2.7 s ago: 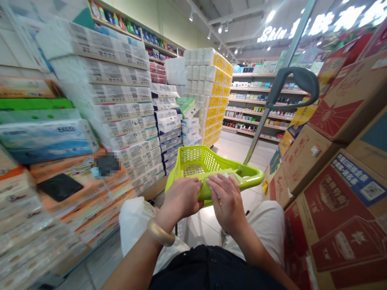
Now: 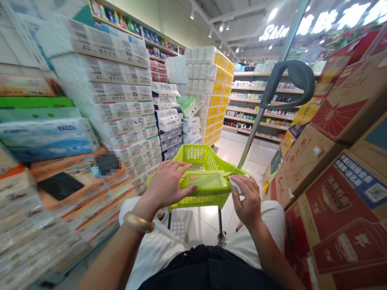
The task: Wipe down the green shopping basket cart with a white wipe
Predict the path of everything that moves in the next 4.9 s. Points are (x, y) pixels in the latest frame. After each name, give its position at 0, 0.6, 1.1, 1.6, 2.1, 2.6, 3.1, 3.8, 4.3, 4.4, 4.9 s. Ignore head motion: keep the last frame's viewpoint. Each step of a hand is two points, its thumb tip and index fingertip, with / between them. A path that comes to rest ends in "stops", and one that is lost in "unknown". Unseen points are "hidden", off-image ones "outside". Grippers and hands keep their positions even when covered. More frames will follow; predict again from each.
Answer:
white wipe: (235, 185) (238, 180) (240, 178) (243, 181) (240, 187) (229, 187) (228, 189) (243, 184) (236, 192) (227, 199) (238, 194)
left hand: (197, 186)/(192, 167) (215, 195)/(213, 170) (214, 195)/(212, 171) (214, 194)/(212, 170) (212, 194)/(210, 170) (212, 193)/(211, 170) (213, 198)/(210, 174) (211, 198)/(209, 177) stops
right hand: (234, 187)/(230, 179) (237, 182)/(232, 174) (240, 185)/(236, 174) (245, 188)/(241, 176) (238, 190)/(236, 179) (229, 187)/(222, 179) (228, 188)/(220, 183) (242, 186)/(234, 180) (236, 191)/(228, 186) (227, 198)/(219, 193) (237, 192)/(230, 188)

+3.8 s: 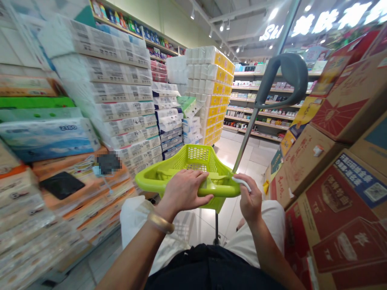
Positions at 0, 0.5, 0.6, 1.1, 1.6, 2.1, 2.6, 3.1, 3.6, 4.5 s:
white wipe: (242, 183) (236, 191) (226, 198) (237, 193) (248, 186) (246, 194) (251, 190) (249, 187) (225, 194) (231, 198)
right hand: (241, 186)/(234, 179) (235, 190)/(228, 185) (227, 197)/(219, 192) (237, 191)/(230, 187) (247, 187)/(240, 183) (244, 199)/(242, 189) (248, 196)/(248, 183) (247, 191)/(243, 181) (224, 194)/(216, 186) (235, 197)/(226, 193)

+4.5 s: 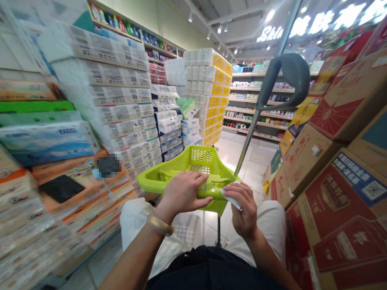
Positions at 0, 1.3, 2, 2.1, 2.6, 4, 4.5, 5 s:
green shopping basket cart: (198, 172) (200, 174) (198, 170) (198, 170) (204, 171) (209, 175) stops
white wipe: (231, 199) (240, 191) (225, 190) (226, 186) (211, 202) (232, 194) (221, 187) (213, 186)
left hand: (211, 199)/(209, 178) (196, 176)/(195, 161) (219, 201)/(214, 190) (218, 204)/(213, 193) (211, 202)/(201, 200) (200, 196)/(191, 196) (214, 190)/(211, 184) (206, 191)/(208, 177)
right hand: (235, 198)/(226, 194) (240, 191)/(232, 191) (227, 190)/(219, 187) (229, 188)/(219, 186) (215, 203)/(205, 197) (235, 196)/(227, 192) (220, 191)/(215, 184) (212, 191)/(209, 179)

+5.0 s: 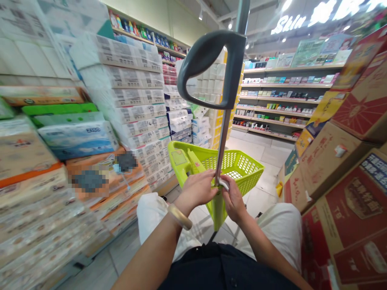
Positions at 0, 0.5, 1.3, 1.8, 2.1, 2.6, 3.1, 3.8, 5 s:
left hand: (217, 188)/(219, 175) (211, 187)/(212, 179) (208, 187)/(211, 180) (213, 188)/(210, 183) (214, 190)/(208, 185) (214, 189)/(209, 184) (212, 189)/(203, 188) (212, 189)/(202, 188) (211, 191)/(201, 192)
right hand: (223, 189)/(220, 177) (223, 186)/(228, 167) (214, 190)/(215, 170) (224, 189)/(216, 179) (226, 184)/(219, 179) (221, 184)/(215, 181) (221, 192)/(214, 182) (225, 191)/(217, 180) (226, 188)/(219, 182)

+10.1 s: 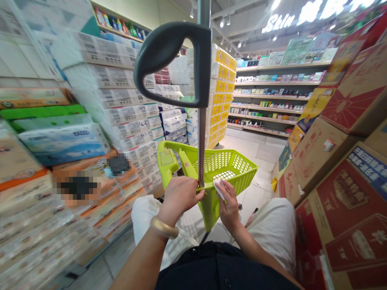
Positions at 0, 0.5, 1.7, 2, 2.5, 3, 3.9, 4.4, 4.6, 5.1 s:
green shopping basket cart: (210, 172) (209, 172) (207, 174) (206, 175) (206, 175) (205, 175) stops
white wipe: (219, 191) (216, 195) (213, 187) (216, 187) (218, 186) (217, 187) (221, 185) (222, 185) (211, 188) (214, 187)
left hand: (203, 190)/(194, 191) (203, 190)/(193, 191) (191, 192)/(185, 191) (189, 192)/(183, 192) (185, 184)/(180, 187) (211, 196)/(219, 179) (204, 198)/(205, 193) stops
right hand: (221, 195)/(216, 184) (218, 197)/(213, 188) (217, 192)/(208, 182) (218, 191)/(210, 183) (221, 190)/(212, 182) (218, 190)/(210, 183) (223, 191)/(214, 182) (223, 191)/(214, 182) (216, 194)/(207, 184) (219, 193)/(209, 182)

